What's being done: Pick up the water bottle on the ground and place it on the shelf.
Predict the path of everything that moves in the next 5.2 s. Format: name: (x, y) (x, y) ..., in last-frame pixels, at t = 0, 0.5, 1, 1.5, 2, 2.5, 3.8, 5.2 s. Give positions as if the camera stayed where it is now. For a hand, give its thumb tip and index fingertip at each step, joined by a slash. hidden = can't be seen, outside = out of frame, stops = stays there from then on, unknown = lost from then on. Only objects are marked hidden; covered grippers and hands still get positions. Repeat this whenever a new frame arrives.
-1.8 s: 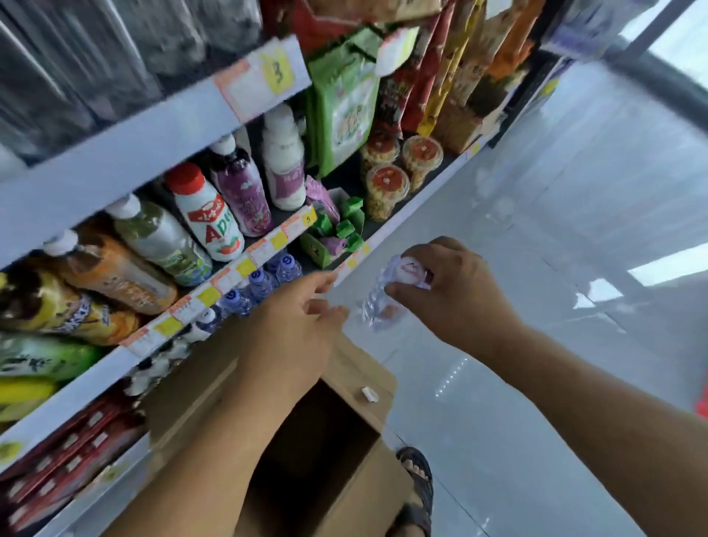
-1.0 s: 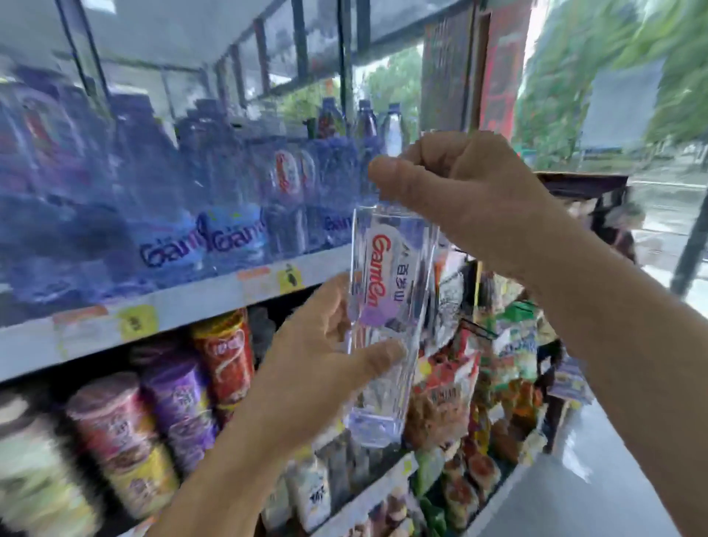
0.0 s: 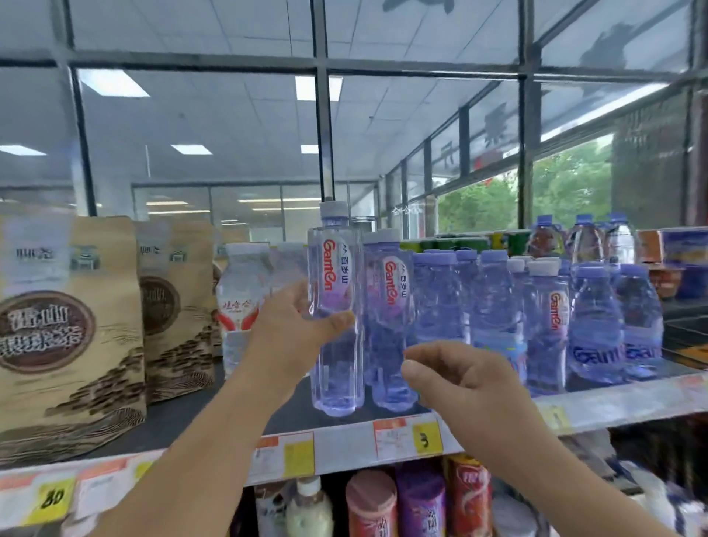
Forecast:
tall Ganten water bottle with white cap: (335, 310) (343, 327) (343, 326) (341, 323) hidden hidden hidden (344, 320)
clear water bottle with red and white label: hidden hidden hidden hidden hidden hidden outside (628, 489)
left hand: (348, 322)/(340, 294) (358, 329)/(347, 299) (356, 331)/(344, 299) (367, 329)/(320, 277) outside/(571, 518) outside outside (629, 516)/(585, 424)
right hand: (405, 367)/(403, 365) (379, 375)/(380, 367) (375, 383)/(376, 371) (396, 384)/(397, 371) outside outside outside (547, 289)/(593, 326)

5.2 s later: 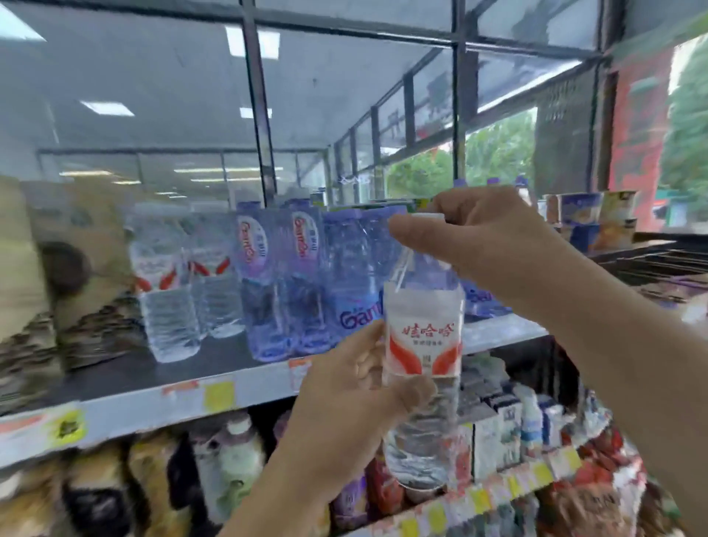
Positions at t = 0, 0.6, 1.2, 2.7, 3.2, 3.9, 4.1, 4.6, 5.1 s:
clear water bottle with red and white label: (423, 352) (213, 263) (222, 287) (225, 278) (209, 270) stops
left hand: (443, 382)/(428, 327) (190, 281)/(182, 254) (209, 298)/(204, 266) (175, 291)/(142, 248) (361, 370)/(345, 330) outside outside outside outside
right hand: (392, 219)/(434, 251) (167, 316)/(197, 261) (172, 338)/(215, 267) (182, 333)/(194, 290) (370, 408)/(363, 383) outside outside outside outside

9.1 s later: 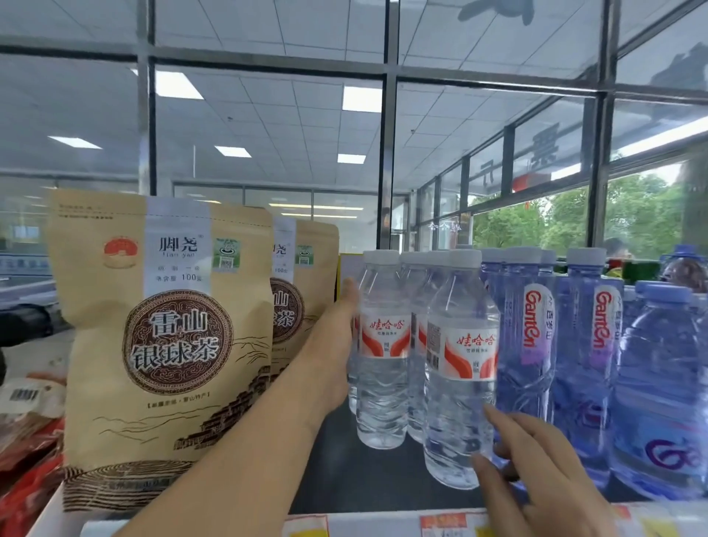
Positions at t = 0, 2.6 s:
clear water bottle with red and white label: (384, 349) (391, 366)
left hand: (361, 281)/(390, 301) (388, 354)/(383, 327)
right hand: (474, 487)/(469, 426) (465, 469)/(452, 418)

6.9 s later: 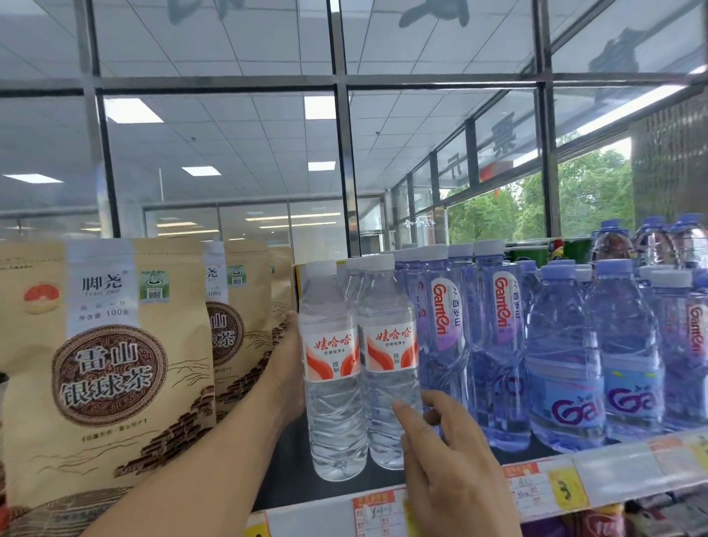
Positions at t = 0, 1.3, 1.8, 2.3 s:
left hand: (308, 312)/(345, 332) (300, 328)/(335, 331) unknown
right hand: (384, 469)/(384, 413) (550, 436)/(559, 382) (602, 475)/(575, 406) outside/(692, 379)

